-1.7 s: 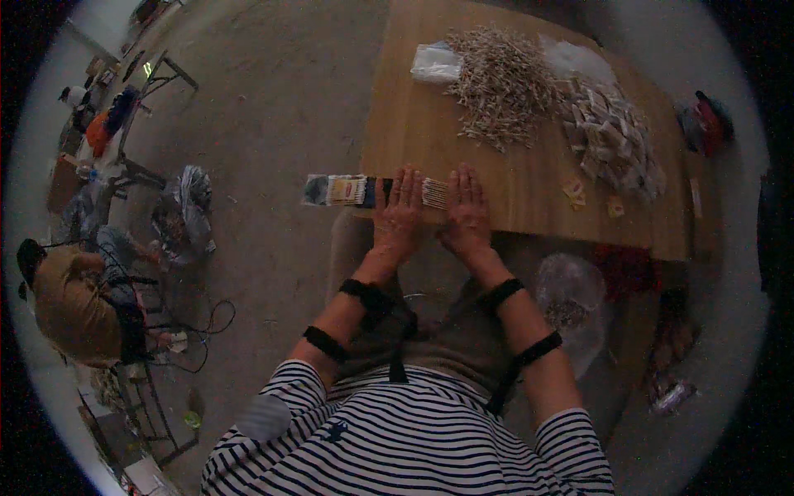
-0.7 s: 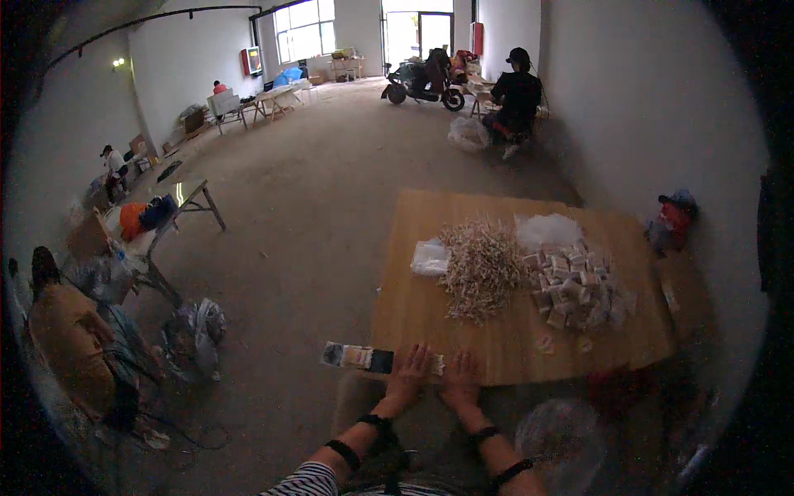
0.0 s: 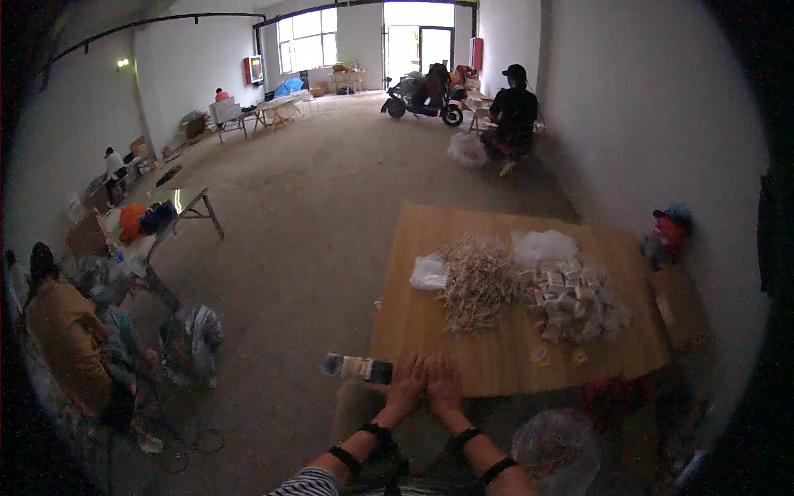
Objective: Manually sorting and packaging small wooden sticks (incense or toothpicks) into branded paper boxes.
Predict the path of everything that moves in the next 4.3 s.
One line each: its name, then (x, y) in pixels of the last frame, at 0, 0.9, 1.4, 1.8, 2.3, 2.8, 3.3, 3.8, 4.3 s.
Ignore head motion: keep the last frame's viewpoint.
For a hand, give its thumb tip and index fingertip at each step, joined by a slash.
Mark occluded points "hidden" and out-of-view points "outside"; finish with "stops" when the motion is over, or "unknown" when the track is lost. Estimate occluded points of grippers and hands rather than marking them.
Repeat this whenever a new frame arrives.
bunch of wooden cotton swabs: hidden hidden hidden hidden (422, 375) (426, 375) (410, 372) (377, 370) (374, 370)
left hand: (416, 387)/(423, 363) (417, 388)/(420, 366) (416, 393)/(418, 372) (412, 393)/(414, 370) (350, 388)/(350, 392) (349, 359)/(354, 363) (367, 380)/(364, 362) (354, 364)/(360, 364) (356, 364)/(358, 366)
right hand: (428, 383)/(431, 362) (426, 386)/(428, 364) (422, 397)/(427, 371) (419, 394)/(427, 368) (426, 397)/(433, 363) (426, 399)/(435, 363) (411, 396)/(419, 361) (386, 387)/(391, 358) (379, 389)/(386, 358)

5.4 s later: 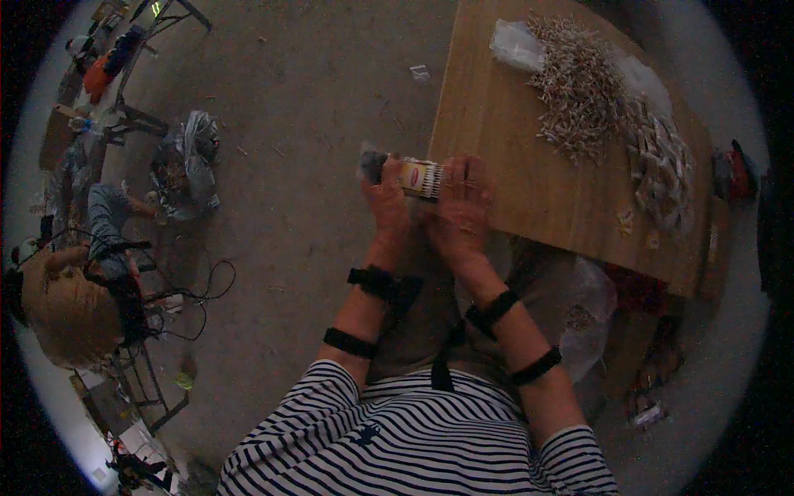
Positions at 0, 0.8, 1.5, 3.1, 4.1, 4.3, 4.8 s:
left hand: (395, 160)/(396, 157) (382, 154)/(381, 158) (381, 154)/(382, 158) (347, 167)/(350, 166) (505, 219)/(504, 175) (502, 219)/(502, 173) (507, 218)/(509, 169)
right hand: (428, 208)/(454, 161) (423, 209)/(448, 159) (419, 207)/(443, 155) (431, 200)/(465, 155) (547, 176)/(561, 163) (528, 168)/(536, 164) (557, 166)/(561, 163)

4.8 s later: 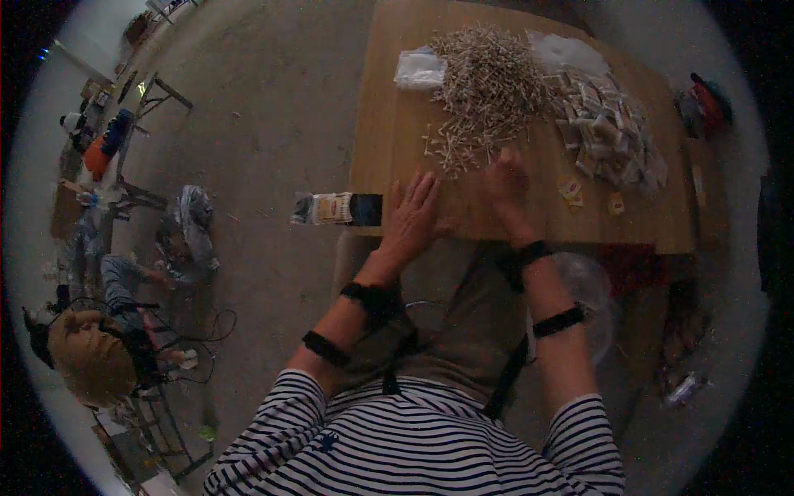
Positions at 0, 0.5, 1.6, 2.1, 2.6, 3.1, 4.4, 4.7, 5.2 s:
left hand: (447, 227)/(435, 181) (435, 250)/(430, 201) (432, 255)/(428, 201) (440, 252)/(431, 194) (445, 255)/(435, 194) (444, 251)/(434, 192) (441, 240)/(432, 185) (456, 239)/(446, 182) (458, 231)/(442, 197)
right hand: (493, 166)/(497, 161) (487, 166)/(491, 160) (445, 193)/(448, 187) (444, 200)/(441, 194) (490, 170)/(492, 166) (468, 178)/(470, 176) (449, 193)/(448, 184) (460, 168)/(459, 161) (455, 175)/(453, 168)

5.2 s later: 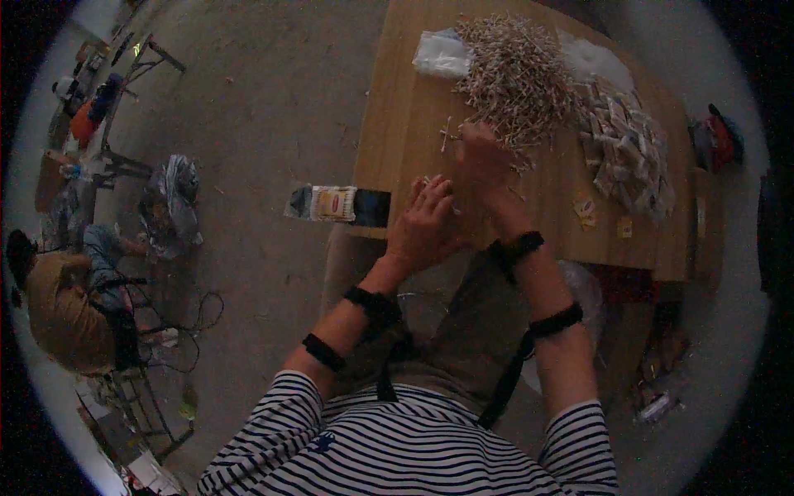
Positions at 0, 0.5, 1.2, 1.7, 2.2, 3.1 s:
left hand: (466, 237)/(452, 199) (463, 237)/(451, 198) (452, 247)/(447, 189) (467, 248)/(454, 182) (466, 246)/(452, 183) (467, 248)/(455, 189)
right hand: (466, 174)/(465, 166) (451, 175)/(456, 171) (472, 188)/(474, 184) (498, 174)/(505, 174) (477, 179)/(481, 173) (481, 137)/(479, 131)

